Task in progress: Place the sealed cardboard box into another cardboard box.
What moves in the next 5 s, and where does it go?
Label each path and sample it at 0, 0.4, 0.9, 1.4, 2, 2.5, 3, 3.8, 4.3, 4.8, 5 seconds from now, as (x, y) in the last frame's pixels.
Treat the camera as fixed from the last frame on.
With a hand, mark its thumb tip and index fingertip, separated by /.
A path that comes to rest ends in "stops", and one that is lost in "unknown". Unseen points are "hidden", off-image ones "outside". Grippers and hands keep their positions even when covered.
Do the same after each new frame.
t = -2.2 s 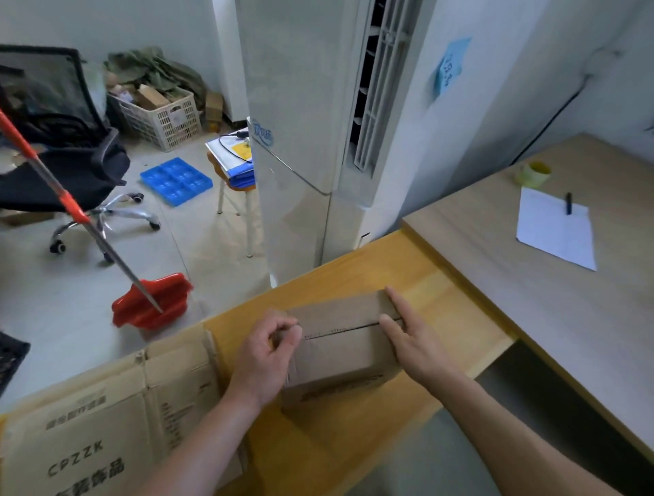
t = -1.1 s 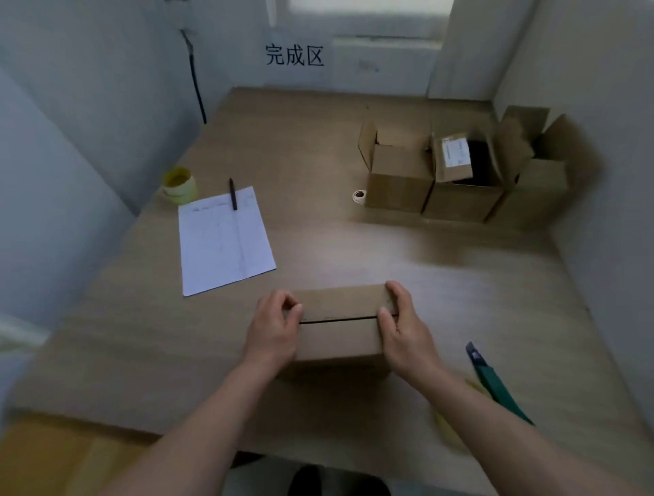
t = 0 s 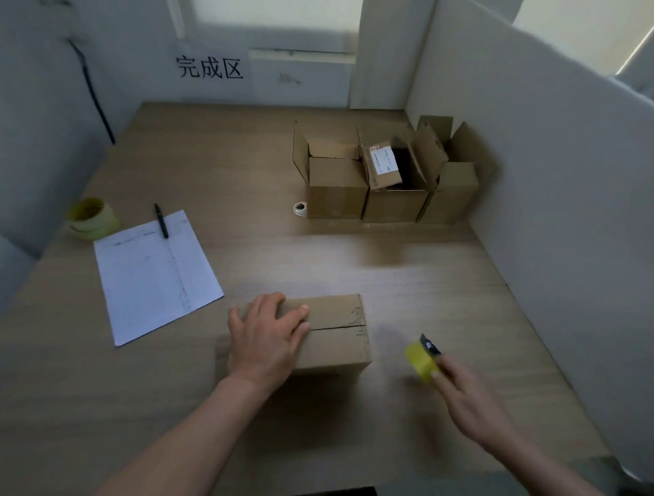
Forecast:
small closed cardboard box: (307, 335) (303, 341) (301, 343) (301, 343) (301, 343) (301, 343) (303, 342) (302, 333) (307, 332) (308, 330) (309, 316)
yellow roll of clear tape: (422, 363) (335, 313) (334, 311) (331, 307) (310, 308) (274, 318) (268, 323) (365, 307) (384, 323) (381, 342) (384, 359)
left hand: (303, 324)/(301, 317) (285, 317)/(290, 319) (314, 286)/(329, 282) (319, 284)/(319, 290) (251, 299)/(249, 312) (217, 325)/(216, 337) (232, 334)/(234, 339) (242, 317)/(248, 298) (242, 317)/(246, 297) (248, 312)/(253, 292) (270, 276)/(268, 261)
right hand: (425, 368)/(427, 378) (337, 306)/(348, 325) (339, 301)/(338, 317) (334, 300)/(332, 315) (315, 316)/(324, 301) (289, 316)/(285, 299) (279, 330)/(277, 307) (345, 296)/(361, 300) (353, 311)/(382, 308) (348, 325)/(350, 272) (329, 317)/(335, 279)

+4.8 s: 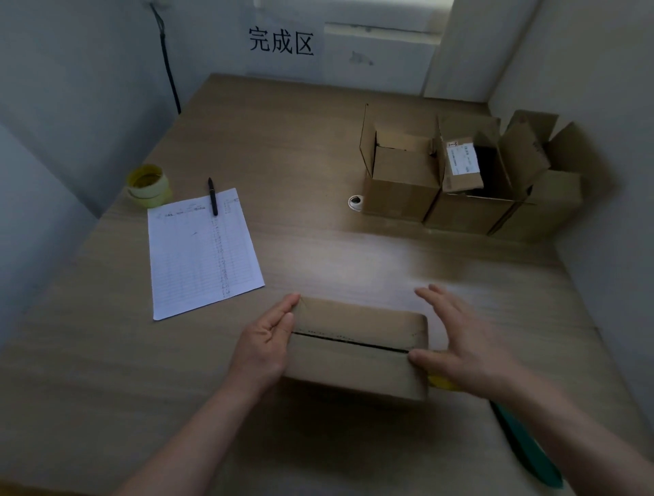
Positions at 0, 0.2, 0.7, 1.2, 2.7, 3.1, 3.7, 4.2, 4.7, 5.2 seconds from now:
small closed cardboard box: (356, 348) (359, 331) (388, 311) (396, 319) (401, 313) (401, 313) (401, 313) (401, 313) (401, 313) (378, 294)
yellow roll of clear tape: (443, 380) (445, 402) (410, 419) (416, 424) (412, 427) (419, 438) (415, 443) (410, 449) (417, 481) (373, 454)
green utility knife: (526, 445) hidden hidden hidden (509, 434) (480, 415) (480, 412) (478, 406) hidden hidden
left hand: (291, 314)/(299, 292) (320, 277)/(318, 258) (393, 314)/(400, 299) (406, 382)/(392, 337) (406, 379)/(408, 379) (407, 380)/(406, 392) (408, 381)/(406, 391) (409, 383)/(409, 402) (425, 434)/(433, 437) (380, 407)/(390, 412)
right hand: (405, 351)/(413, 286) (383, 337)/(394, 293) (411, 320)/(421, 298) (416, 320)/(420, 308) (481, 412)/(465, 390) (465, 400)/(456, 379) (463, 396)/(452, 377) (468, 388)/(457, 380) (459, 380)/(469, 325) (368, 350)/(369, 302)

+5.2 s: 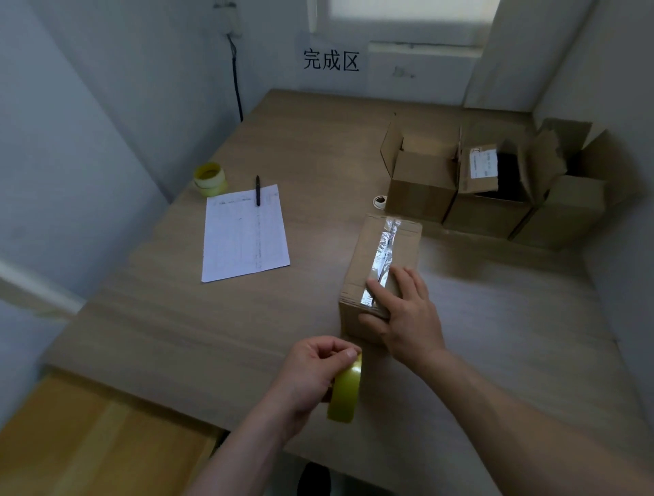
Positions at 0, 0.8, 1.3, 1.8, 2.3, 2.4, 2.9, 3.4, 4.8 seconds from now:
small closed cardboard box: (378, 274) (394, 266) (394, 266) (394, 266) (388, 267) (380, 266) stops
yellow roll of clear tape: (345, 387) (397, 373) (419, 381) (413, 371) (434, 328) (422, 322) (406, 322) (410, 320) (412, 319)
left hand: (357, 353)/(364, 356) (392, 333)/(407, 311) (409, 341)/(403, 321) (399, 313)/(392, 331) (367, 289)/(362, 302) (355, 289)/(350, 300) (342, 289)/(339, 300) (344, 290)/(339, 303) (340, 288)/(334, 303)
right hand: (363, 319)/(370, 280) (398, 332)/(393, 330) (393, 335)/(400, 340) (413, 385)/(433, 323) (417, 325)/(422, 298) (402, 319)/(406, 293) (384, 315)/(398, 280) (385, 309)/(399, 285) (385, 308)/(399, 283)

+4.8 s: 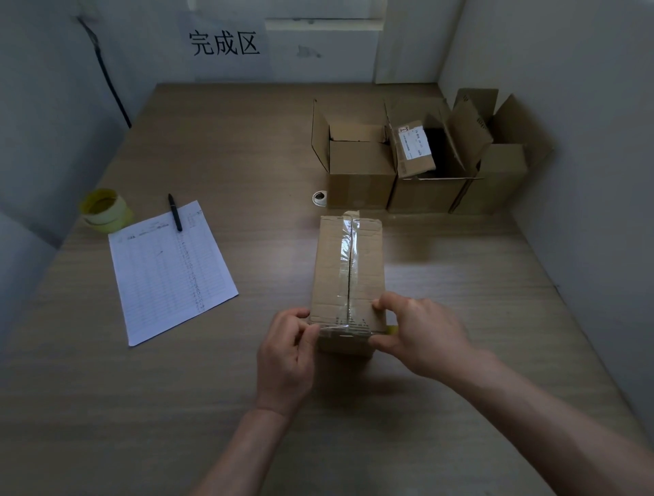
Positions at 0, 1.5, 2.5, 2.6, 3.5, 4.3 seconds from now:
yellow roll of clear tape: (395, 331) (410, 331) (416, 346) (410, 349) (420, 320) (409, 313)
green utility knife: hidden hidden (495, 392) (510, 400) (441, 385) (487, 405)
left hand: (312, 321)/(307, 338) (383, 335)/(385, 309) (399, 313)/(396, 316) (397, 311)/(394, 315) (404, 314)/(400, 317) (400, 315)/(394, 314)
right hand: (365, 328)/(372, 294) (395, 336)/(391, 306) (496, 414)/(499, 391) (504, 426)/(497, 397) (433, 406)/(445, 379) (394, 321)/(390, 307)

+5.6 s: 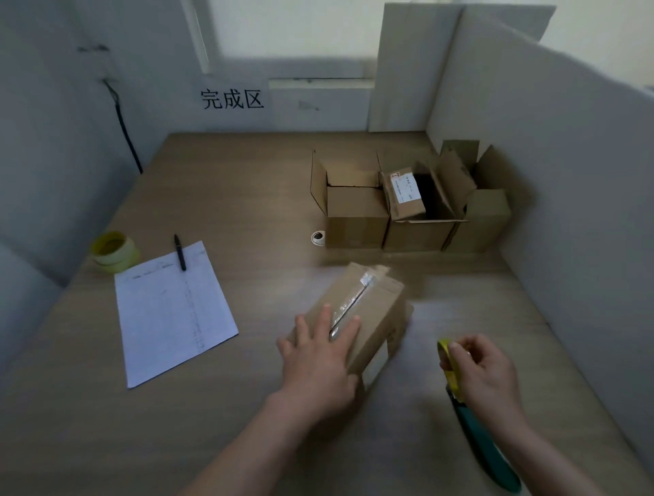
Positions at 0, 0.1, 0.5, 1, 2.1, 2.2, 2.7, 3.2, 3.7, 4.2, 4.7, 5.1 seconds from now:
small closed cardboard box: (356, 325) (354, 342) (323, 333) (335, 311) (333, 308) (333, 308) (333, 308) (333, 308) (335, 305) (335, 301) (341, 297) (335, 304)
yellow roll of clear tape: (449, 368) (453, 361) (438, 363) (418, 350) (389, 438) (386, 437) (419, 371) (391, 324) (392, 318) (392, 313) (401, 330) (402, 335)
left hand: (353, 373)/(357, 314) (317, 364)/(349, 323) (383, 350)/(338, 318) (364, 351)/(344, 305) (381, 410)/(384, 415) (374, 410)/(375, 416) (322, 363)/(328, 376) (308, 346)/(314, 357) (312, 331)/(295, 345) (361, 346)/(358, 312) (393, 344)/(371, 313) (395, 349)/(399, 304)
right hand: (451, 344)/(449, 352) (458, 340)/(454, 347) (441, 346)/(441, 355) (420, 336)/(421, 345) (378, 410)/(376, 429) (379, 411)/(373, 428) (406, 373)/(388, 326) (373, 330)/(360, 305) (376, 334)/(364, 312) (376, 333)/(363, 313) (384, 335)/(371, 301) (399, 346)/(403, 338)

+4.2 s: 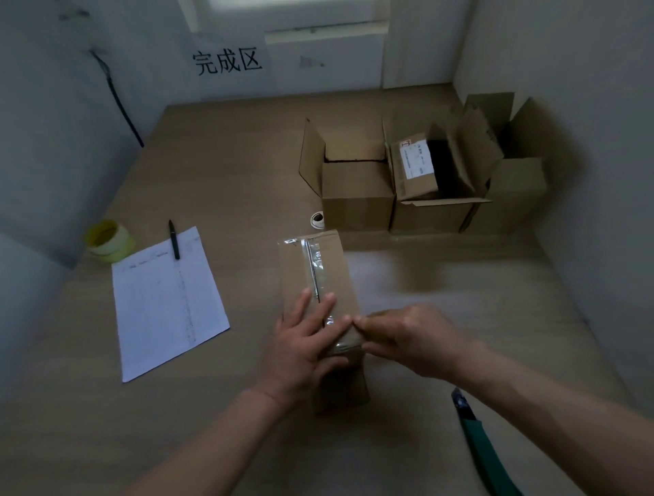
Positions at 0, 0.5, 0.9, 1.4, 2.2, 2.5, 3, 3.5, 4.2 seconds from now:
yellow roll of clear tape: (383, 319) (393, 339) (394, 346) (404, 332) (400, 324) (399, 323) (399, 325) (379, 336) (404, 332)
green utility knife: (484, 450) (484, 450) (484, 450) (484, 450) (392, 414) (384, 402) (460, 443) stops
left hand: (347, 355)/(347, 314) (381, 358)/(360, 318) (382, 364)/(391, 309) (384, 344)/(389, 328) (379, 346)/(378, 332) (378, 345)/(376, 332) (381, 345)/(378, 332) (363, 332)/(364, 321) (359, 353)/(361, 322)
right hand: (362, 344)/(351, 318) (372, 345)/(359, 304) (389, 360)/(396, 348) (391, 356)/(404, 337) (387, 421)/(389, 386) (380, 409)/(383, 379) (416, 367)/(444, 327) (370, 344)/(360, 312) (397, 327)/(411, 330)

